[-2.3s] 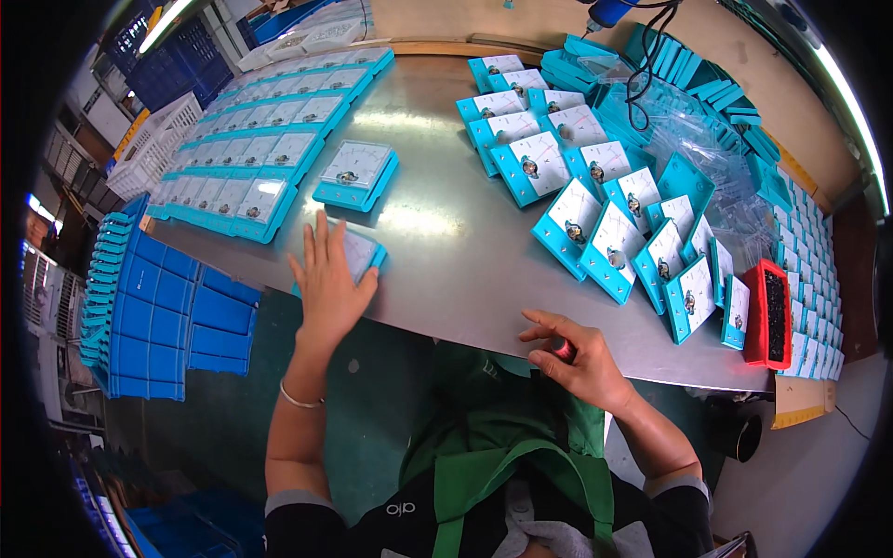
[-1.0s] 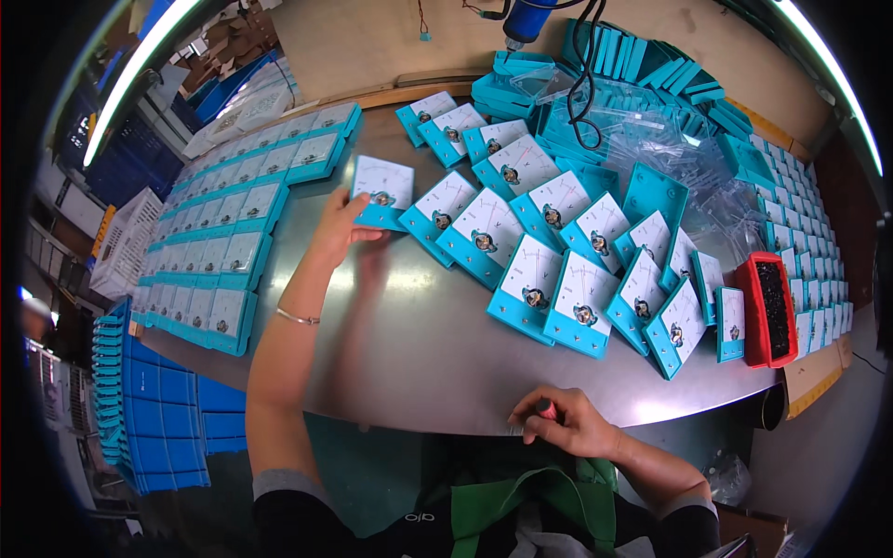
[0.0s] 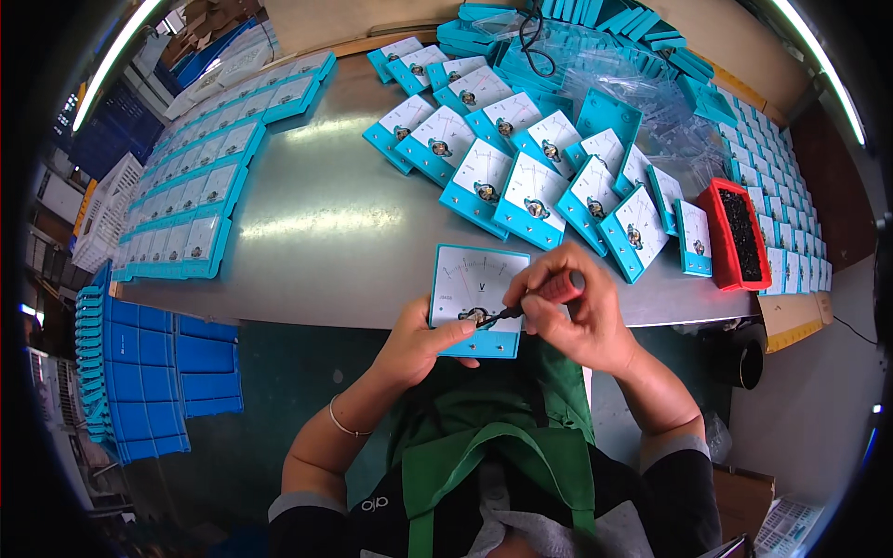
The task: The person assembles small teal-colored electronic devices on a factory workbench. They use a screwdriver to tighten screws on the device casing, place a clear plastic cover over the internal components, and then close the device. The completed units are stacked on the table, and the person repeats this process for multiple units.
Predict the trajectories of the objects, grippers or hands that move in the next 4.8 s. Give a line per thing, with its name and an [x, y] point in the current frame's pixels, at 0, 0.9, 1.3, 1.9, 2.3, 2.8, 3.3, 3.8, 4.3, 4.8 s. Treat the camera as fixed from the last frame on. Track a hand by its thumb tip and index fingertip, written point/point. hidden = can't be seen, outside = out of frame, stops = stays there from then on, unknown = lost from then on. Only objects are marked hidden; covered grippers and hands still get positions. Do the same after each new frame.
red-handled screwdriver: [537, 297] [579, 305] [591, 308] [630, 284] [654, 269] [682, 250] [522, 306] [507, 302] [535, 226] [480, 271]
teal voltmeter dial panel: [479, 301] [468, 273] [507, 381] [496, 353] [490, 352] stops
clear plastic cover: hidden [676, 160] [529, 283] [489, 285] [491, 281] [494, 277] [496, 278] stops
left hand: [471, 324]/[478, 306] [465, 312]/[465, 288] [472, 396]/[492, 381] [463, 376]/[487, 360] [459, 378]/[483, 358] [460, 375]/[483, 357] [463, 374]/[482, 357] [462, 381]/[484, 358] [457, 373]/[478, 354] [460, 372]/[481, 356]
right hand: [531, 293]/[537, 278] [682, 154]/[682, 156] [587, 304]/[570, 277] [745, 247]/[748, 243] [741, 242]/[748, 241] [650, 248]/[650, 242] [516, 310]/[509, 301] [510, 307]/[505, 305] [504, 296]/[486, 289] [507, 302]/[492, 282]

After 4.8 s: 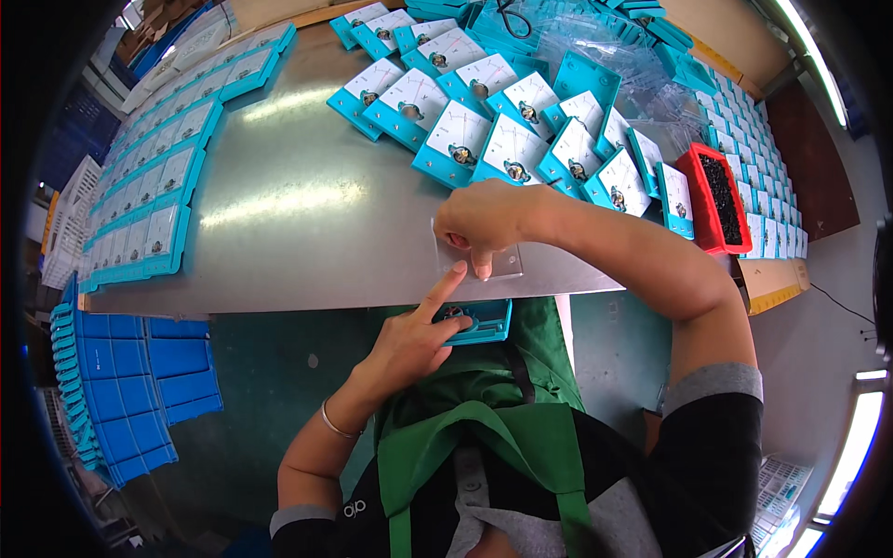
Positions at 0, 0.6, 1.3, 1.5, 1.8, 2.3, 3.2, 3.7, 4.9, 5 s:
red-handled screwdriver: [458, 239] [462, 245] [523, 243] [524, 250] [526, 248] [518, 259] [491, 270] [502, 309] [470, 220] [464, 222]
teal voltmeter dial panel: [470, 322] [468, 322] [466, 321] [469, 325] [468, 324] [376, 296] [417, 300] [440, 303] [420, 272] [421, 273]
clear plastic cover: [477, 251] [477, 249] [468, 248] [467, 250] [472, 250] [472, 253] [423, 267] [439, 288] [414, 257] [416, 259]
left hand: [442, 346]/[463, 328] [445, 342]/[465, 324] [441, 344]/[459, 325] [443, 345]/[460, 327] [439, 349]/[462, 329] [374, 323]/[378, 294] unknown
right hand: [488, 270]/[472, 249] [492, 274]/[465, 247] [500, 242]/[482, 247] [493, 252]/[478, 256] [499, 217]/[490, 217] [501, 264]/[485, 229] [466, 313]/[439, 255] [479, 330]/[449, 276] [435, 203]/[423, 194] [424, 207]/[413, 200]

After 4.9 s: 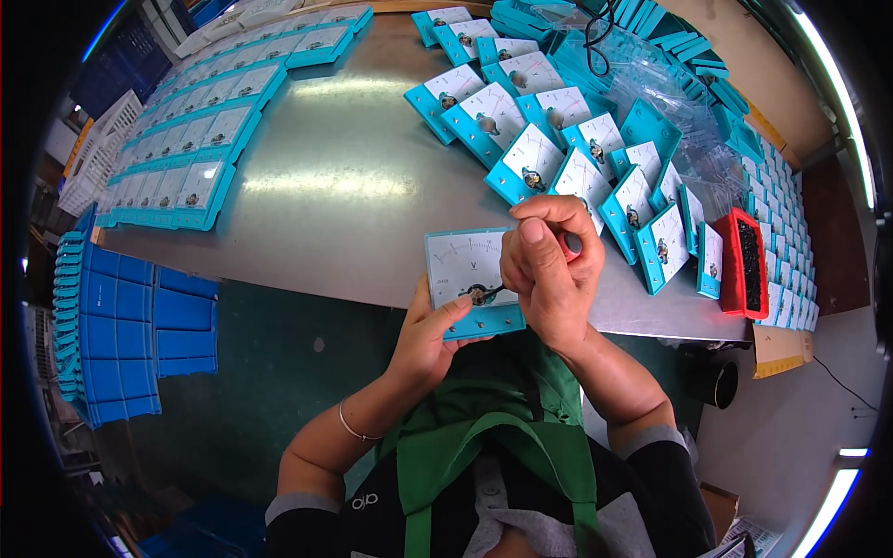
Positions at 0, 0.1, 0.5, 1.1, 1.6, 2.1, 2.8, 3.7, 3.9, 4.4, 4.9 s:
red-handled screwdriver: [555, 252] [549, 252] [534, 245] [545, 323] hidden hidden [576, 281] [582, 305] [528, 302] [523, 296] [529, 311]
teal voltmeter dial panel: [473, 285] [474, 286] [483, 291] [496, 326] [505, 334] [518, 343] [519, 236] [422, 298] [362, 316] [407, 330] [489, 336]
clear plastic cover: [470, 269] [471, 270] [480, 277] [498, 310] [507, 319] [522, 329] [494, 238] [333, 305] [310, 316] [375, 323] [468, 326]
teal back casing: [650, 130] [650, 130] [650, 130] [650, 130] [650, 130] [650, 130] [650, 130] [530, 246] [492, 263] [477, 290] [510, 303]
left hand: [463, 297]/[463, 264] [463, 296]/[463, 264] [462, 291]/[464, 262] [468, 335]/[473, 290] [477, 342]/[484, 300] [484, 346]/[491, 304] [497, 288]/[444, 191] [376, 311]/[378, 223] [338, 334]/[329, 248] [422, 340]/[401, 244] [485, 333]/[447, 239]
right hand: [526, 228]/[515, 216] [514, 229]/[503, 220] [489, 234]/[478, 228] [510, 325]/[503, 322] [502, 352]/[491, 339] [512, 353]/[500, 344] [499, 312]/[525, 284] [584, 279]/[577, 237] [480, 336]/[456, 290] [503, 339]/[476, 243] [529, 355]/[502, 262]

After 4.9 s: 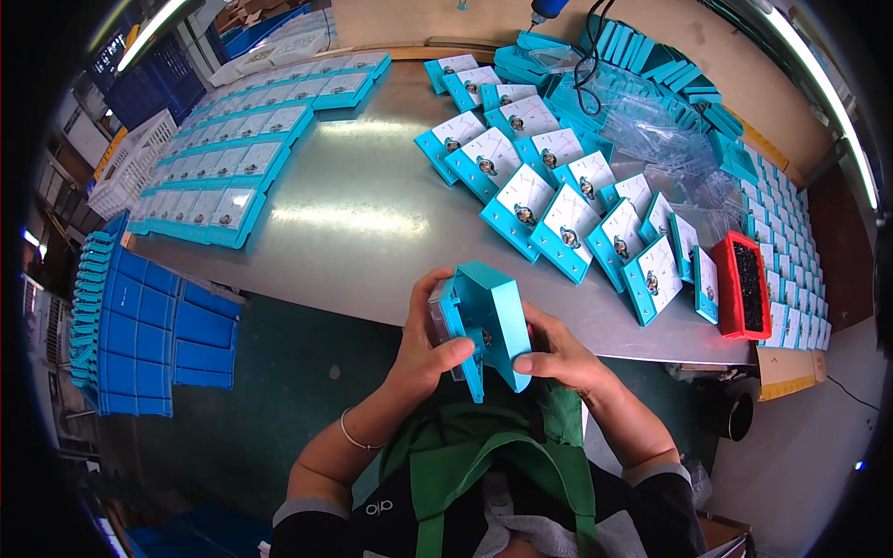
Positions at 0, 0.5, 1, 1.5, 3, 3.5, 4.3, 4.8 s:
red-handled screwdriver: [515, 330] [520, 344] [509, 301] [491, 304] [527, 292] [542, 287] [665, 161] [563, 316]
teal voltmeter dial panel: [460, 335] [455, 314] [425, 296] [323, 127] stops
teal voltmeter dial panel: [451, 142] [451, 142] [451, 142] [451, 142] [467, 296] [500, 324] [502, 284] [505, 396]
clear plastic cover: [442, 325] [444, 319] [428, 284] [326, 120] stops
clear plastic cover: hidden hidden hidden hidden hidden hidden [636, 133] [518, 311]
teal back casing: [495, 321] [476, 306] [460, 313] [342, 134] stops
left hand: [471, 346]/[446, 267] [485, 371]/[442, 277] [449, 351]/[452, 313] [341, 154]/[339, 121] [459, 314]/[467, 301] [485, 342]/[489, 328] [491, 321]/[491, 303] [478, 400]/[492, 389]
right hand: [513, 369]/[496, 289] [492, 382]/[489, 291] [463, 271]/[460, 260] [468, 308]/[463, 287] [511, 295]/[539, 271] [538, 272]/[550, 258] [638, 144]/[639, 129] [565, 313]/[536, 296]

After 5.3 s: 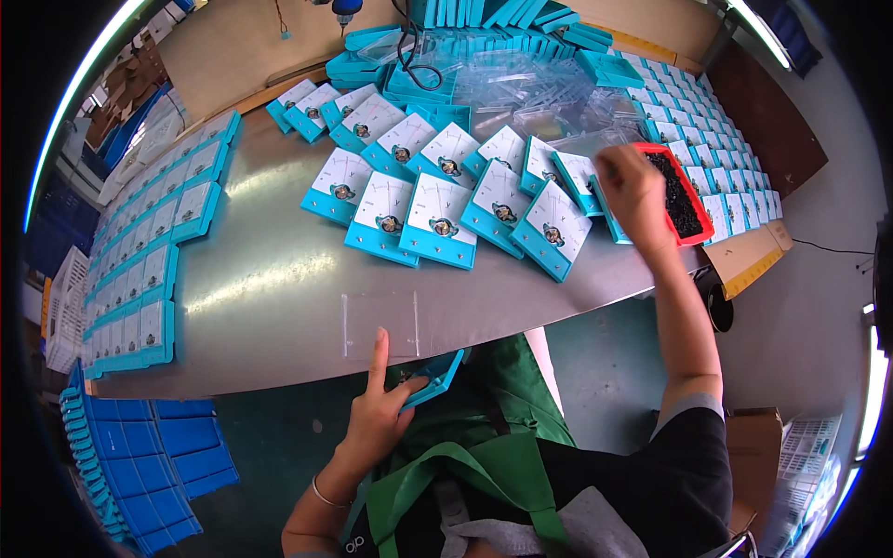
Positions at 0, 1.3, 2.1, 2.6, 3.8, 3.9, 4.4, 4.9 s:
red-handled screwdriver: hidden [461, 325] [447, 324] [464, 302] [449, 297] [445, 299] [442, 300] [458, 304]
teal voltmeter dial panel: [430, 379] [450, 376] [452, 379] [456, 374] [454, 374] [453, 374] [452, 372] [448, 383]
clear plastic cover: [381, 325] [428, 302] [435, 305] [439, 302] [438, 301] [437, 301] [435, 302] [438, 308]
small black screw: hidden hidden [438, 335] [416, 337] [423, 337] [424, 338] [421, 338] [414, 334]
left hand: [408, 403]/[424, 379] [435, 403]/[451, 375] [438, 396]/[450, 380] [438, 400]/[453, 379] [438, 392]/[446, 378] [438, 390]/[443, 379] [438, 389]/[443, 378] [433, 409]/[444, 389]
right hand: [604, 174]/[604, 166] [455, 329]/[448, 325] [445, 333]/[436, 326] [436, 296]/[419, 289] [417, 299]/[422, 272] [409, 309]/[423, 281] [434, 312]/[420, 287] [435, 305]/[443, 302]

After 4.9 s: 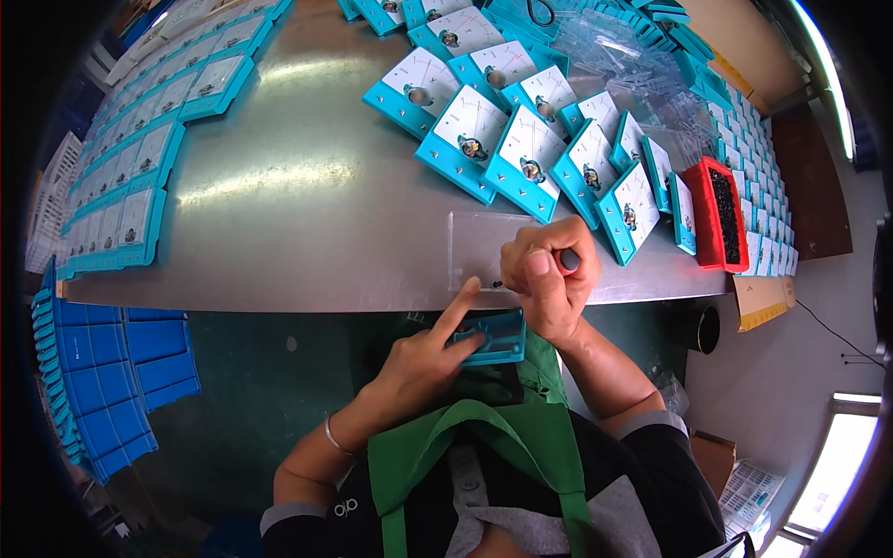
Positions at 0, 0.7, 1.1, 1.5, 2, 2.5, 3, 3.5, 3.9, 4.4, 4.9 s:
red-handled screwdriver: [558, 264] [535, 278] [515, 295] [510, 298] [538, 307] [530, 321] [521, 336] [526, 330] [491, 277] [446, 211] [406, 154]
teal voltmeter dial panel: [487, 339] [409, 305] [446, 304] [448, 310] [470, 322] [477, 323] [463, 319] [434, 286] [391, 291] [387, 296] [359, 359]
clear plastic cover: [487, 252] [492, 259] [450, 288] [450, 287] [472, 306] [479, 309] [464, 304] [399, 293] [368, 314] [332, 337] [300, 359]
teal back casing: hidden hidden hidden hidden [553, 56] [553, 56] [553, 56] [553, 56] [549, 57] [610, 30] [433, 247]
left hand: [455, 362]/[474, 343] [405, 334]/[401, 301] [380, 291]/[434, 287] [386, 292]/[439, 289] [458, 362]/[458, 307] [462, 356]/[468, 316] [445, 350]/[452, 313] [469, 340]/[372, 219] [358, 305]/[372, 205] [361, 335]/[365, 215] [329, 400]/[331, 272]
right hand: [533, 257]/[536, 255] [520, 296]/[512, 247] [490, 339]/[472, 277] [485, 340]/[465, 286] [495, 323]/[482, 312] [481, 352]/[473, 338] [479, 342]/[466, 332] [463, 356]/[487, 329] [572, 71]/[564, 72] [628, 54]/[630, 54] [396, 189]/[423, 172]

